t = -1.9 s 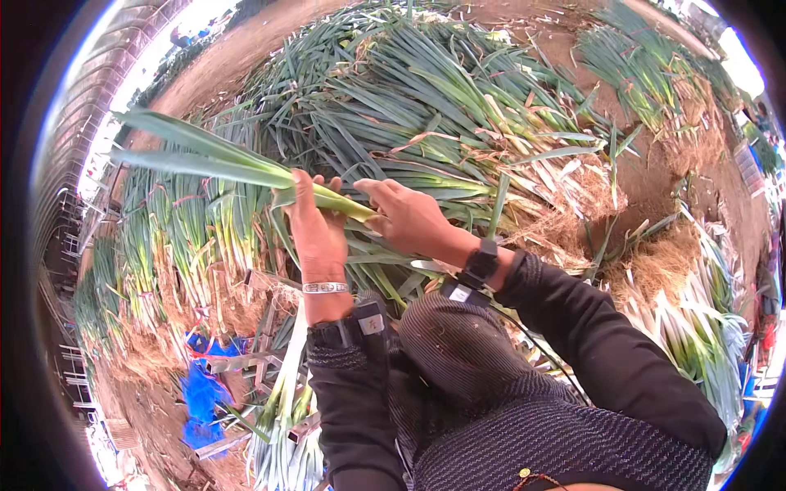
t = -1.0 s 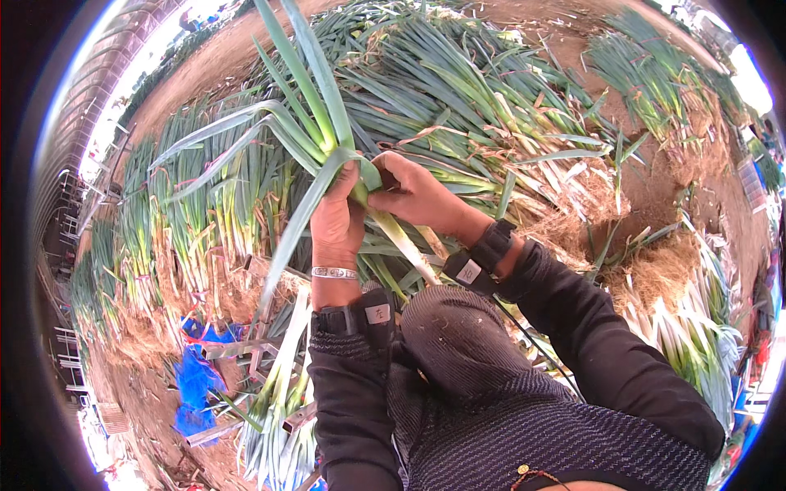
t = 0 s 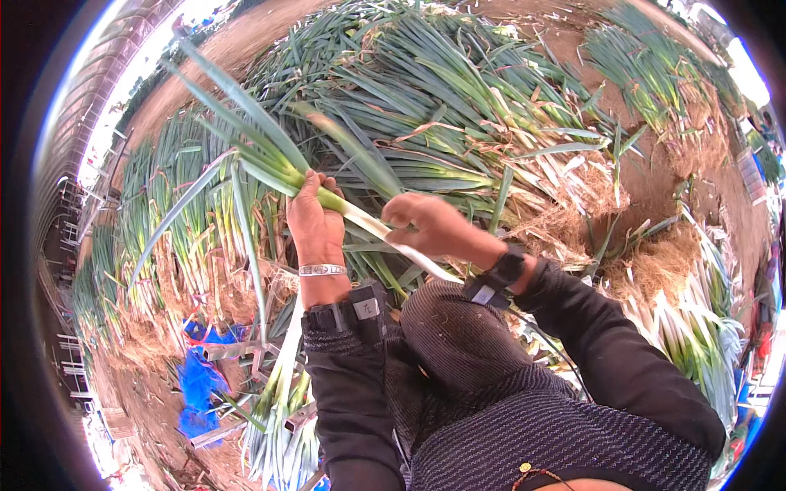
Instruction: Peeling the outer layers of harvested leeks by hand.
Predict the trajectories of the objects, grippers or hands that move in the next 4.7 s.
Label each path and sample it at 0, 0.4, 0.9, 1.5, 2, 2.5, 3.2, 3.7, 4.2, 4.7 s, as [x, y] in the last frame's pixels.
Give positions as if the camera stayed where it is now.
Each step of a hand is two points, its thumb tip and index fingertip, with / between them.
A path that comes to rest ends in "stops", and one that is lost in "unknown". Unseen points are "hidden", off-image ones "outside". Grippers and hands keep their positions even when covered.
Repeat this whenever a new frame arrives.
leek with drooping leaves: [327, 199] [325, 203] [330, 185] [286, 206] [268, 216] [247, 228] [221, 430] hidden hidden hidden
leek with straight green leaves: hidden hidden hidden [409, 209] [409, 209] [409, 209] [409, 209] [426, 208] [552, 217] [433, 207]
left hand: [307, 171]/[304, 169] [304, 176]/[298, 180] [325, 173]/[310, 169] [263, 180]/[253, 180] [237, 193]/[227, 200] [206, 215]/[209, 214] [208, 429]/[209, 424] [248, 399]/[253, 399] [364, 193]/[371, 198] [412, 191]/[408, 183]
right hand: [394, 239]/[389, 215] [380, 219]/[384, 208] [387, 208]/[393, 199] [424, 245]/[427, 234] [520, 275]/[515, 268] [475, 257]/[474, 247] [473, 258]/[473, 259] [452, 269]/[454, 261] [504, 254]/[493, 265] [439, 236]/[429, 220]

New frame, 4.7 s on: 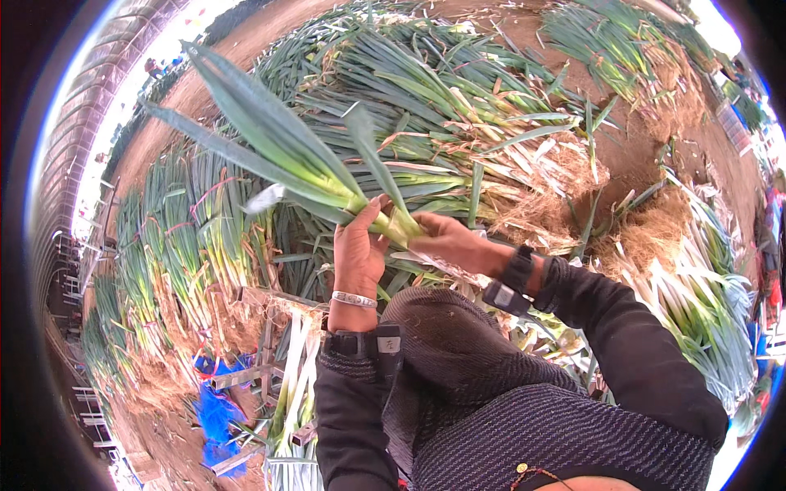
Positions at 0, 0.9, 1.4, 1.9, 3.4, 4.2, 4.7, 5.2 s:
leek with straight green leaves: [375, 218] [269, 245] [332, 210] [323, 220] [323, 234] [318, 221] [321, 205] [324, 217]
left hand: [376, 204]/[372, 197] [225, 223]/[243, 216] [306, 192]/[330, 194] [311, 196]/[307, 184] [311, 201]/[303, 198] [290, 195]/[293, 189] [320, 208]/[300, 182] [323, 194]/[299, 186]
right hand: [407, 242]/[399, 228] [509, 273]/[510, 260] [351, 231]/[345, 205] [348, 225]/[342, 202] [358, 257]/[347, 228] [350, 245]/[348, 221] [356, 222]/[360, 203] [358, 232]/[367, 219]

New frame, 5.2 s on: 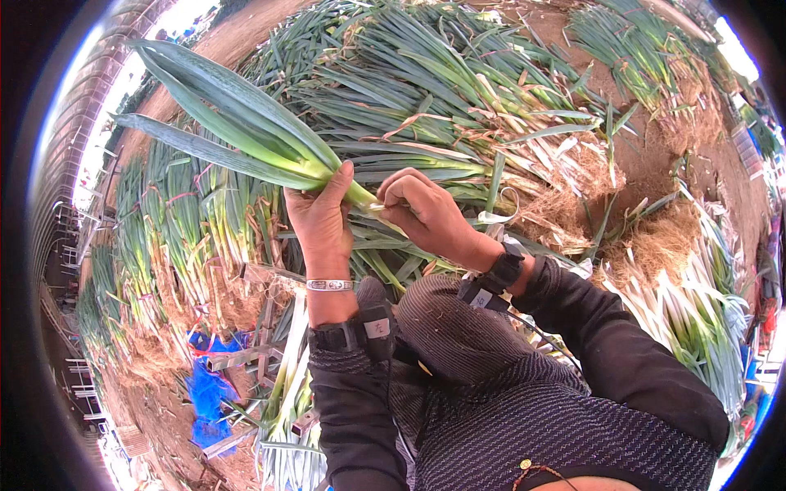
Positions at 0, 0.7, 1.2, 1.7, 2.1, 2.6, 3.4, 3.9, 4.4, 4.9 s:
leek with straight green leaves: [354, 193] [335, 205] [275, 224] [272, 234] [280, 233] [290, 228] [251, 227] [252, 231] stops
left hand: [348, 168]/[322, 158] [325, 170]/[291, 167] [258, 197]/[226, 211] [241, 216]/[220, 238] [255, 214]/[245, 232] [268, 208]/[266, 216] [218, 216]/[200, 230] [220, 216]/[202, 227] [223, 224]/[219, 219] [248, 226]/[228, 216]
right hand: [385, 213]/[396, 200] [429, 223]/[433, 222] [503, 248]/[496, 235] [481, 254]/[472, 226] [434, 214]/[432, 198] [430, 203]/[434, 199] [508, 242]/[505, 235] [442, 244]/[445, 233] [433, 262]/[433, 247] [442, 260]/[441, 249]

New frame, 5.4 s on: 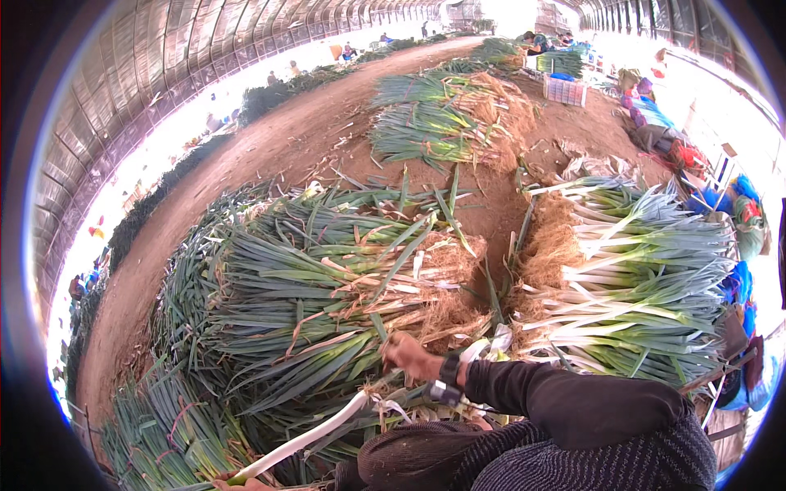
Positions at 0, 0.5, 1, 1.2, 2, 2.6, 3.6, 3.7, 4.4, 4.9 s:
leek with straight green leaves: [238, 479] [255, 459] hidden hidden hidden hidden hidden hidden hidden hidden
thick leek with a dry leaf: [344, 347] [344, 347] [344, 347] [344, 347] [343, 346] [350, 374] [277, 431] [278, 433] [294, 421] [292, 421]
left hand: [233, 469]/[213, 474] [231, 456]/[228, 454] unknown
right hand: [376, 353]/[378, 355] [353, 420]/[338, 412] [455, 351]/[460, 347] [442, 363]/[441, 353] [406, 340]/[398, 321] [416, 380]/[408, 369] [320, 430]/[307, 422] [321, 429]/[309, 423] [365, 416]/[356, 413] [364, 397]/[347, 386]

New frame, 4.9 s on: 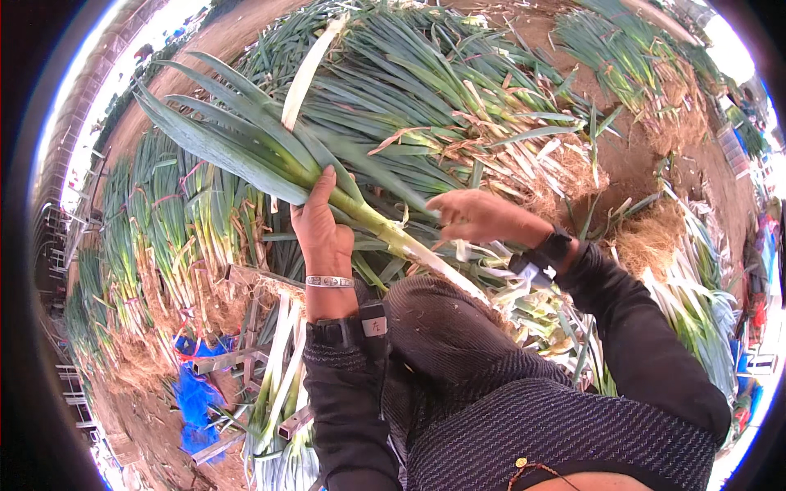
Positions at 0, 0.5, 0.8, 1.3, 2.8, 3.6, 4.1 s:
thick leek with a dry leaf: [350, 206] [343, 210] [342, 215] [337, 223] [233, 249] [249, 231] [253, 230]
left hand: [330, 168]/[316, 160] [301, 164]/[306, 160] [271, 176]/[295, 151] [250, 197]/[292, 147] [158, 266]/[176, 235] [189, 232]/[195, 223] [195, 228]/[203, 218]
right hand: [444, 227]/[433, 204] [390, 231]/[389, 223] [405, 196]/[405, 201] [392, 235]/[389, 233] [529, 271]/[527, 258] [430, 206]/[431, 193] [430, 214]/[434, 206]

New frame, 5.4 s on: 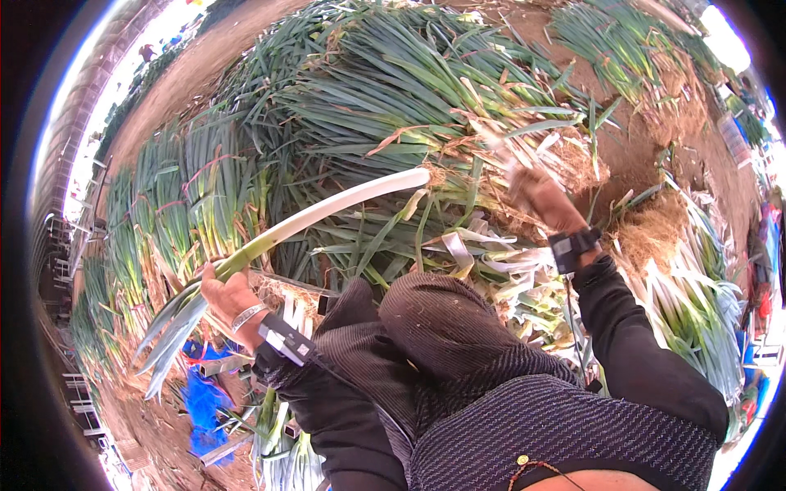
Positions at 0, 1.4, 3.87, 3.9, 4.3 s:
thick leek with a dry leaf: [238, 260] [313, 210] hidden hidden hidden
leek with yellowish stalk: hidden hidden [446, 208] [453, 204] [434, 183]
left hand: [222, 261]/[224, 256] [274, 189]/[275, 182] [284, 183]/[289, 181] [289, 179]/[293, 177] [366, 184]/[363, 184]
right hand: [538, 167]/[527, 164] [469, 231]/[465, 197] [500, 239]/[496, 227] [499, 238]/[494, 227] [485, 238]/[468, 221]

